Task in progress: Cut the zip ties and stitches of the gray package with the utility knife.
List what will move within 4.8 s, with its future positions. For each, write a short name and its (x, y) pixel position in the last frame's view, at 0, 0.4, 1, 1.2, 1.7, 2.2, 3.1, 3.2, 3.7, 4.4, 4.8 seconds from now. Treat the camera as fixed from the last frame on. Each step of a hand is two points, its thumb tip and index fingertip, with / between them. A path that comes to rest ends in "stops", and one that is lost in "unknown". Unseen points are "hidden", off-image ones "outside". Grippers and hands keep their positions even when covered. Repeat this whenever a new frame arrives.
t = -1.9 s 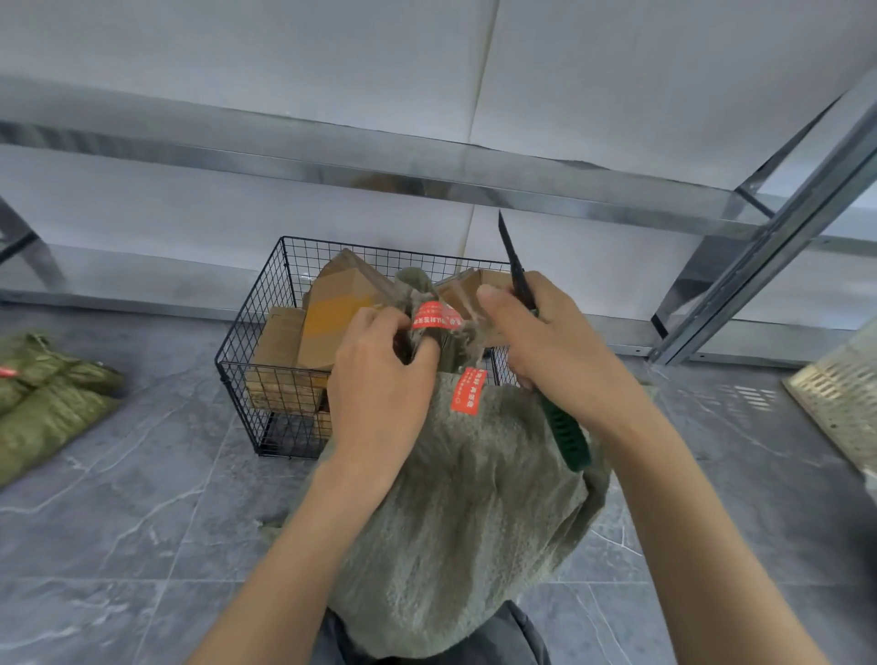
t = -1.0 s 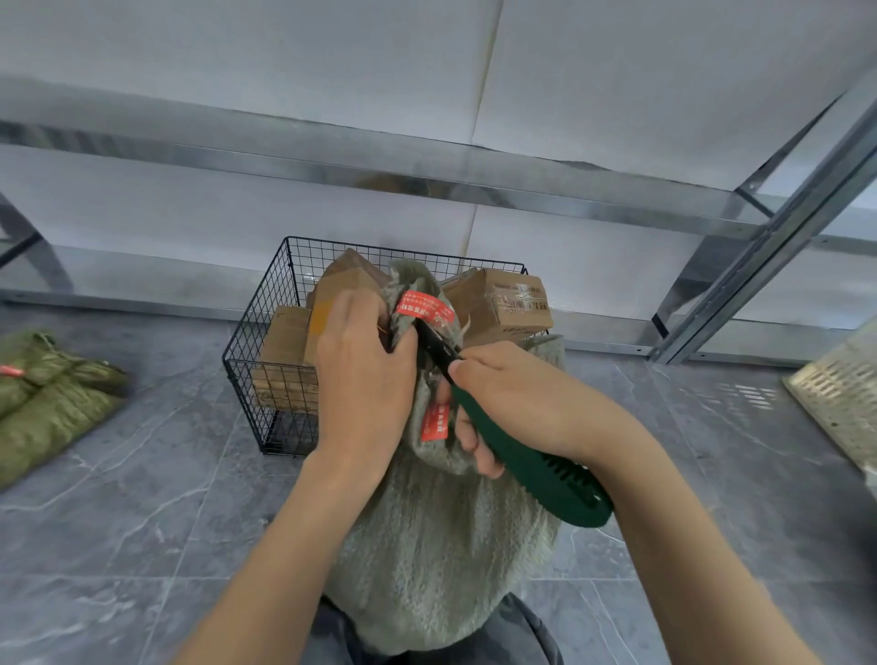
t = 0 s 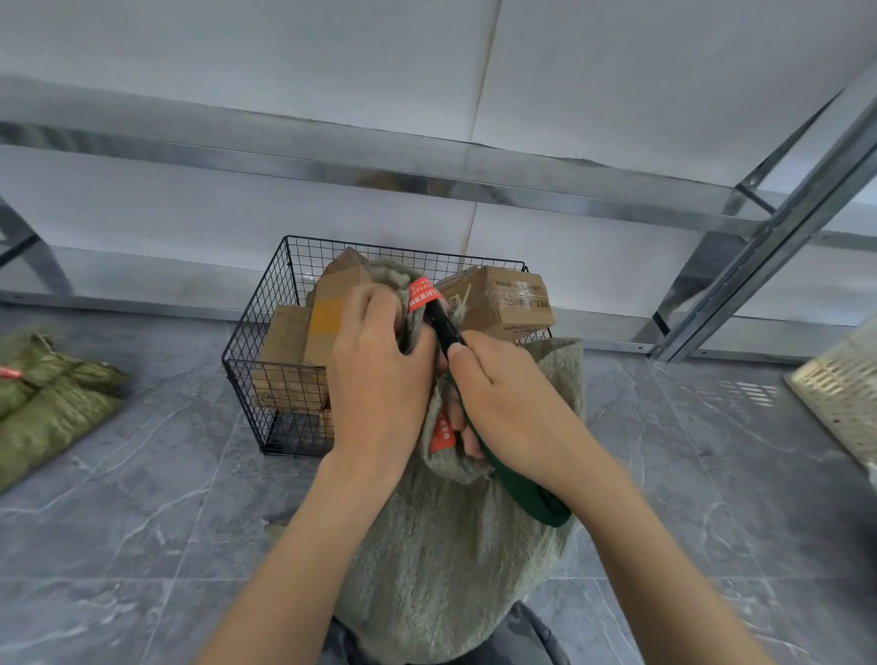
gray woven sack: (445, 521) (447, 515) (450, 525) (449, 530) (441, 520) (447, 484) (417, 465) (423, 465) (427, 464) outside hidden
green utility knife: (491, 432) (488, 421) (486, 412) (470, 410) (454, 375) (529, 332) (511, 377) (509, 366) (501, 311) outside hidden
left hand: (419, 317)/(403, 332) (427, 322)/(422, 335) (430, 325)/(451, 339) (420, 323)/(447, 335) (395, 331)/(412, 340) (375, 301)/(388, 289) (446, 294)/(425, 277) (481, 336)/(450, 293) (454, 343)/(468, 317) outside unknown
right hand: (451, 337)/(447, 376) (450, 333)/(453, 375) (453, 328)/(454, 368) (443, 332)/(445, 375) (451, 319)/(426, 352) (493, 284)/(492, 303) (477, 346)/(477, 355) (477, 330)/(473, 329) (465, 293)/(459, 291) outside unknown

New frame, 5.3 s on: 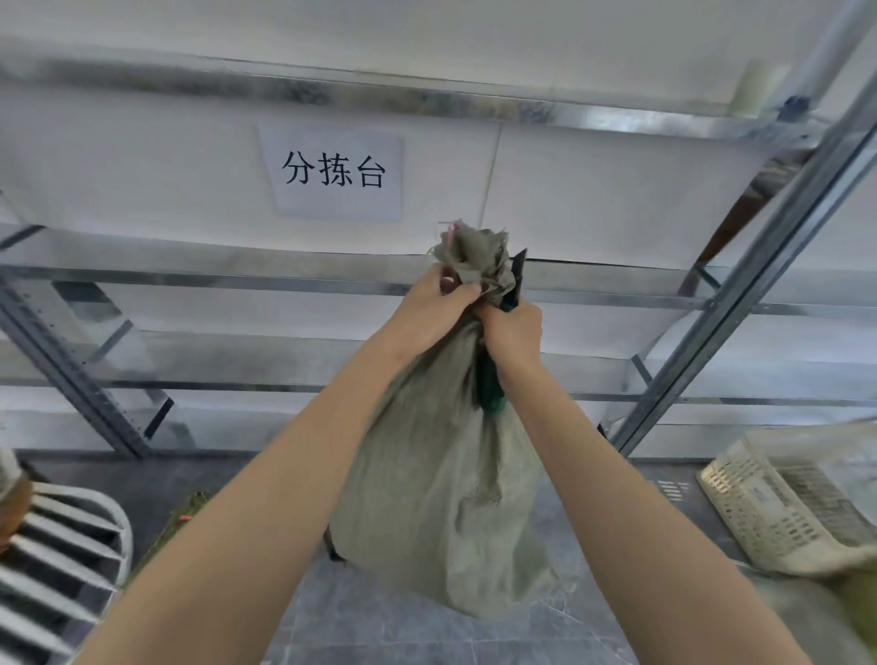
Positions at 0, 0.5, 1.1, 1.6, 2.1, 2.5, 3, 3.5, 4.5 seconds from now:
gray woven sack: (441, 459) (457, 378) (463, 377) (464, 376) (450, 375) (442, 371) (433, 381) (413, 439) (392, 426)
green utility knife: (497, 340) (510, 290) (523, 282) (526, 285) (520, 292) (507, 294) (511, 305) (504, 374) (471, 404)
left hand: (478, 283)/(475, 276) (450, 359)/(412, 310) (453, 462)/(430, 470) (476, 502)/(469, 505) (483, 469)/(452, 485) (441, 480)/(447, 503) (407, 494)/(416, 524) (355, 443)/(352, 480) (390, 376)/(391, 380)
right hand: (476, 307)/(473, 310) (494, 254)/(500, 254) (509, 251)/(516, 253) (510, 252)/(517, 256) (509, 260)/(517, 263) (492, 259)/(495, 258) (494, 279)/(497, 279) (498, 350)/(496, 351) (459, 373)/(462, 373)

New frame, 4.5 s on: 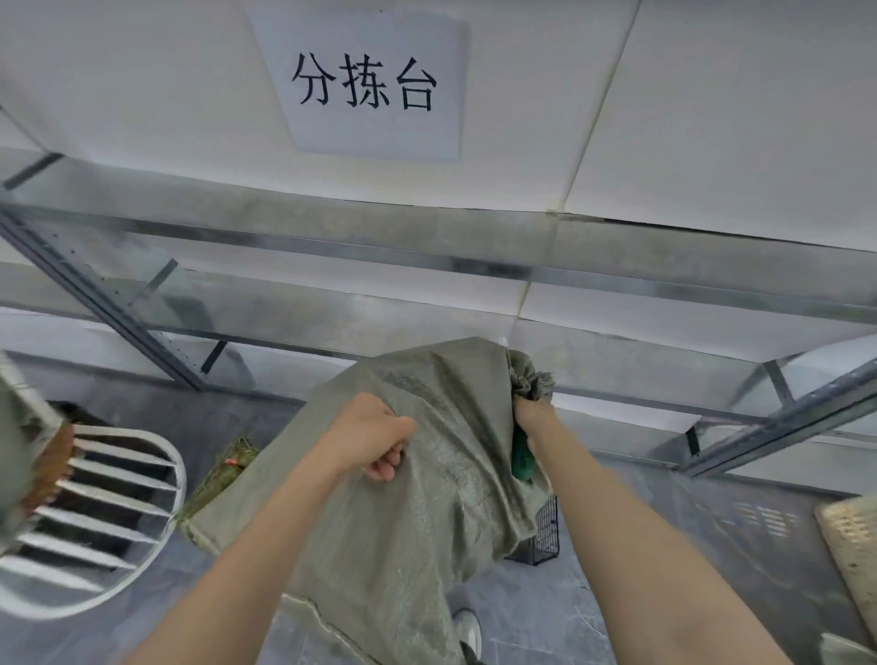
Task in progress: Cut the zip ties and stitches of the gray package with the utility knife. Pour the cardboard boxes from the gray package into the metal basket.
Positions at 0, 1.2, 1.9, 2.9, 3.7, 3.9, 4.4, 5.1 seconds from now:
gray woven sack: (404, 487) (429, 469) (423, 463) (404, 480) (411, 450) (418, 438) (446, 426) (442, 423)
green utility knife: (523, 446) (500, 480) (473, 502) (486, 447) (509, 418) (520, 409) (565, 395) (586, 406)
left hand: (402, 431)/(397, 449) (424, 425)/(421, 427) (423, 411)/(418, 411) (346, 420)/(348, 439) (345, 419)/(345, 433) (339, 400)/(343, 416) (371, 352)/(371, 369) (355, 360)/(352, 364)
right hand: (512, 402)/(517, 397) (463, 438)/(477, 436) (440, 484)/(451, 484) (450, 423)/(460, 426) (487, 385)/(488, 391) (499, 382)/(504, 386) (547, 366)/(547, 374) (560, 391)/(564, 395)

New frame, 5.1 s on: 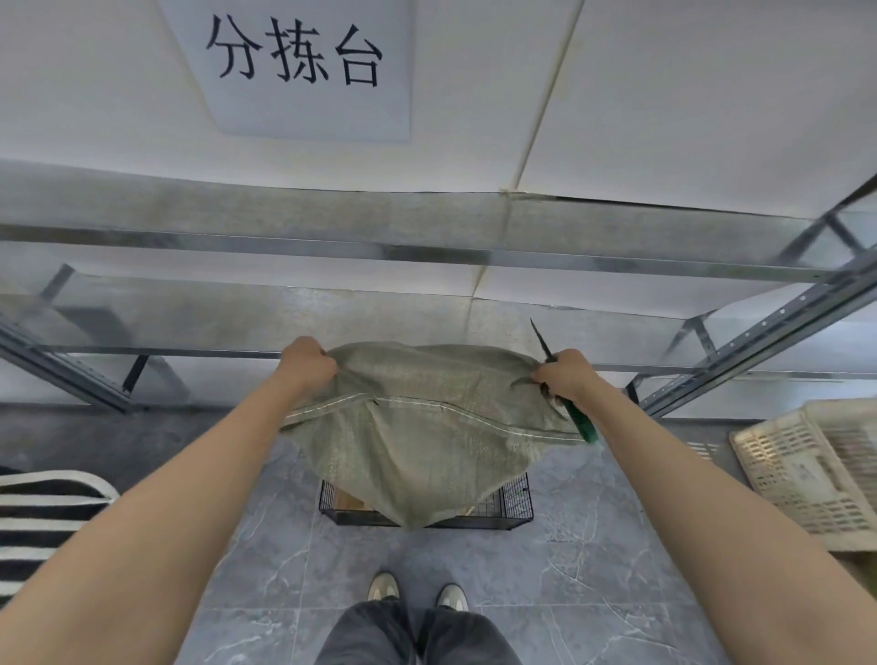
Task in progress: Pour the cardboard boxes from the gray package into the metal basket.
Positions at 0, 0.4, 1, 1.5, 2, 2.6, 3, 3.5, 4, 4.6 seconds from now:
gray woven sack: (428, 425) (423, 415) (429, 371) (435, 352) (443, 342) (444, 339) (443, 340) (443, 338) (448, 301) (447, 295)
green utility knife: (566, 389) (563, 387) (570, 323) (582, 303) (578, 295) (590, 281) (587, 270) (593, 267) (594, 226) (598, 203)
left hand: (326, 371)/(323, 376) (310, 340)/(300, 358) (334, 292)/(325, 293) (329, 255)/(334, 255) (354, 243)/(362, 230) (347, 240)/(355, 233) (341, 234)/(343, 224) (343, 228)/(344, 218) (335, 182)/(326, 169) (326, 166)/(358, 163)
right hand: (539, 377)/(543, 381) (519, 362)/(536, 368) (557, 295)/(548, 291) (578, 271)/(575, 262) (573, 264)/(563, 251) (585, 251)/(570, 248) (576, 250)/(556, 242) (585, 247)/(566, 241) (587, 195)/(568, 191) (580, 180)/(560, 178)

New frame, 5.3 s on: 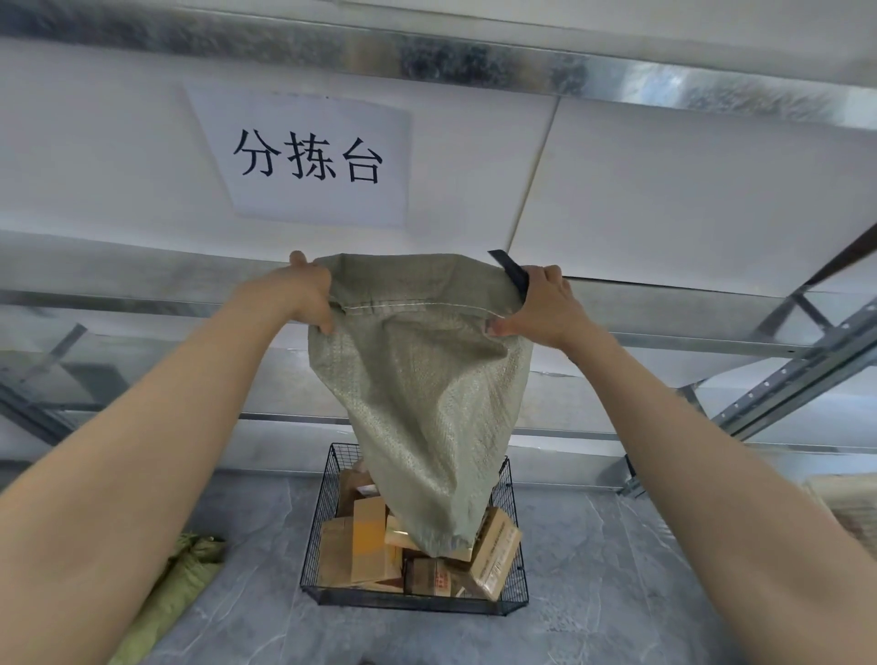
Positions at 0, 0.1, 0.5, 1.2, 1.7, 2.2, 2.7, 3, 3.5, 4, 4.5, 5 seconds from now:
gray woven sack: (425, 381) (424, 382) (428, 376) (424, 342) (426, 327) (420, 329) (435, 291) (441, 301) (434, 314) (409, 334) (394, 350) (402, 389)
green utility knife: (523, 282) (530, 278) (587, 265) (613, 199) (630, 179) (624, 202) (668, 143) (664, 154) (648, 146) (620, 170) (559, 205) (563, 222)
cardboard box with blue logo: hidden hidden hidden hidden (405, 527) (405, 505) (378, 485) (342, 495) stops
left hand: (328, 331)/(312, 305) (312, 319)/(301, 299) (302, 265)/(303, 286) (290, 198)/(286, 201) (275, 165)/(284, 185) (280, 187)/(274, 199) (263, 116)/(257, 135) (276, 142)/(265, 157) (248, 153)/(254, 170) (313, 182)/(299, 194) (279, 201)/(284, 205) (335, 269)/(292, 271)
right hand: (487, 328)/(515, 270) (506, 317)/(530, 280) (587, 258)/(583, 258) (618, 203)/(608, 201) (639, 178)/(629, 175) (628, 208)/(618, 208) (679, 153)/(669, 145) (673, 162)/(661, 159) (656, 152)/(647, 155) (621, 183)/(606, 192) (557, 221)/(560, 230) (541, 249)/(542, 253)

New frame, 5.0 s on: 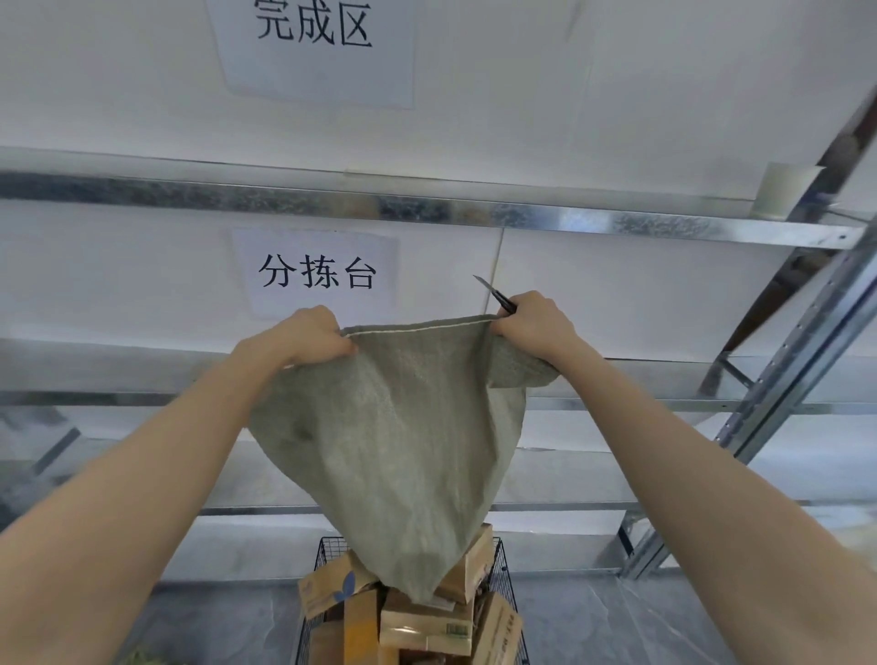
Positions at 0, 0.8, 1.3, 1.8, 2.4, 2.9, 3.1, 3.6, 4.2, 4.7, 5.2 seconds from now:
gray woven sack: (404, 439) (433, 477) (423, 453) (431, 447) (447, 474) (437, 489) (441, 492) (405, 517) (440, 498) (432, 525) (422, 525)
green utility knife: (513, 308) (520, 394) (517, 379) (570, 367) (598, 310) (586, 338) (590, 340) (576, 377) (574, 380) (578, 388) (574, 394)
left hand: (352, 349)/(322, 351) (402, 362)/(416, 343) (383, 345)/(395, 331) (380, 342)/(391, 333) (392, 282)/(411, 275) (381, 283)/(364, 291) (359, 297)/(372, 286) (379, 341)/(383, 338) (367, 349)/(363, 358) (365, 355)/(387, 346) (369, 342)/(363, 348)
right hand: (500, 327)/(502, 331) (456, 352)/(466, 367) (477, 367)/(472, 349) (519, 351)/(519, 348) (562, 285)/(566, 276) (559, 314)/(570, 307) (557, 311)/(559, 301) (528, 363)/(541, 357) (528, 359)/(547, 357) (541, 357)/(557, 366) (534, 360)/(543, 371)

